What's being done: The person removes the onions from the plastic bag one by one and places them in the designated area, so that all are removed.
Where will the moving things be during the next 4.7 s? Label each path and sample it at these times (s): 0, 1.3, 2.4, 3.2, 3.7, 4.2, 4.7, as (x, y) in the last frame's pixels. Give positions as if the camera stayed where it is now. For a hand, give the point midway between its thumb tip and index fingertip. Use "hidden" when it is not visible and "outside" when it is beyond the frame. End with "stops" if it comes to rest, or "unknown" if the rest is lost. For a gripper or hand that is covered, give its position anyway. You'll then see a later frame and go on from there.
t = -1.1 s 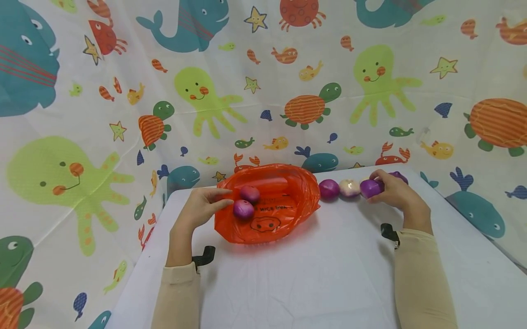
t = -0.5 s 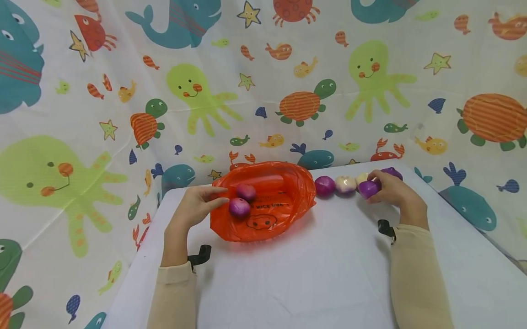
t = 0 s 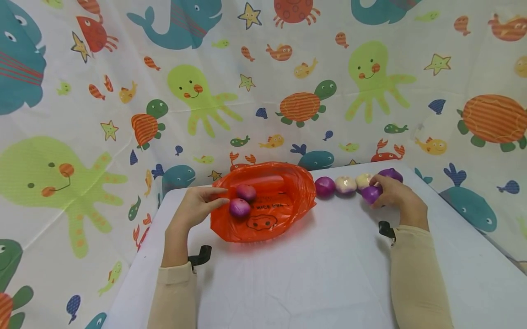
right hand: (366, 197) (369, 200) (345, 179) (302, 168) (290, 175) (280, 183) (269, 188)

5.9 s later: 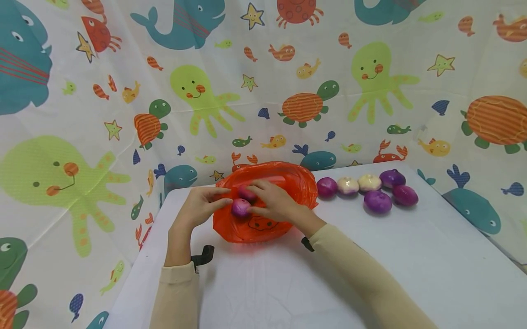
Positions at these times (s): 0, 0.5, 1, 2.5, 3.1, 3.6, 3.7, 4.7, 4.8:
pale purple onion: (241, 207) (241, 207) (241, 208) (242, 212) (244, 214) (257, 206) (259, 205) (286, 188) (288, 187)
right hand: (240, 201) (236, 206) (233, 210) (233, 215) (235, 217) (246, 210) (248, 209) (277, 190) (279, 188)

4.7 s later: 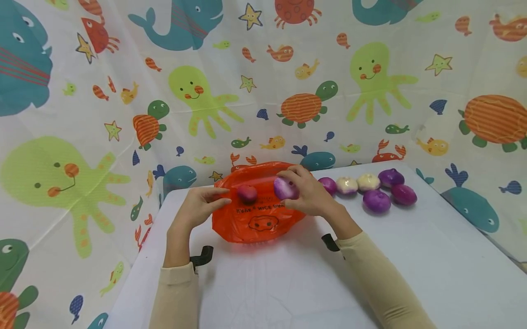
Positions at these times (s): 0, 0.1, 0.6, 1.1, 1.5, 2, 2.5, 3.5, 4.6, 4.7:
pale purple onion: (285, 188) (288, 187) (304, 175) (333, 171) (341, 177) (344, 184) (346, 191) (350, 197) stops
right hand: (276, 190) (278, 188) (295, 175) (323, 172) (332, 177) (336, 184) (338, 192) (341, 198) stops

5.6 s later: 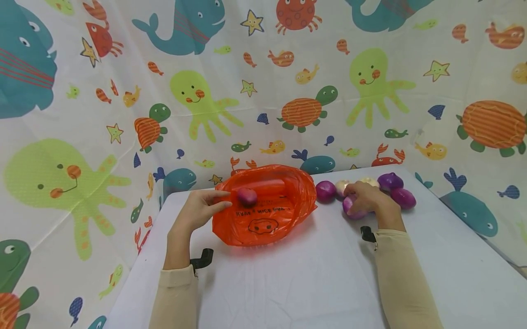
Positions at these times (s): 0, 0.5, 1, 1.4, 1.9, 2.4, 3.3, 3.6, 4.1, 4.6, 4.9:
right hand: (342, 205) (335, 196) (320, 180) (308, 177) (288, 184) (273, 192) (250, 195) (247, 197) (243, 197) (237, 195) (238, 198)

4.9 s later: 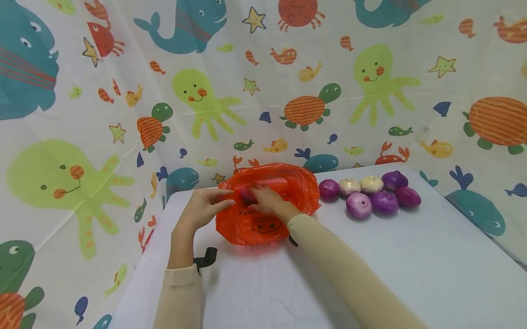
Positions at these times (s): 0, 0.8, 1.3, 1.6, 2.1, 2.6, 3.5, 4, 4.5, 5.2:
dark purple onion: (249, 196) (250, 199) (253, 206) (255, 204) (259, 197) (266, 196) (283, 188) (293, 181) (311, 170) (326, 173)
right hand: (241, 197) (239, 202) (241, 209) (242, 208) (246, 200) (252, 198) (273, 189) (284, 180) (301, 168) (317, 174)

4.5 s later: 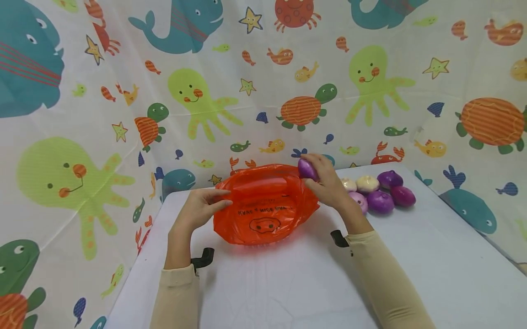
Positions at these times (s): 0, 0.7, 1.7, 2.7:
dark purple onion: (308, 170) (323, 174) (332, 193) (333, 204)
right hand: (298, 168) (314, 174) (321, 196) (323, 207)

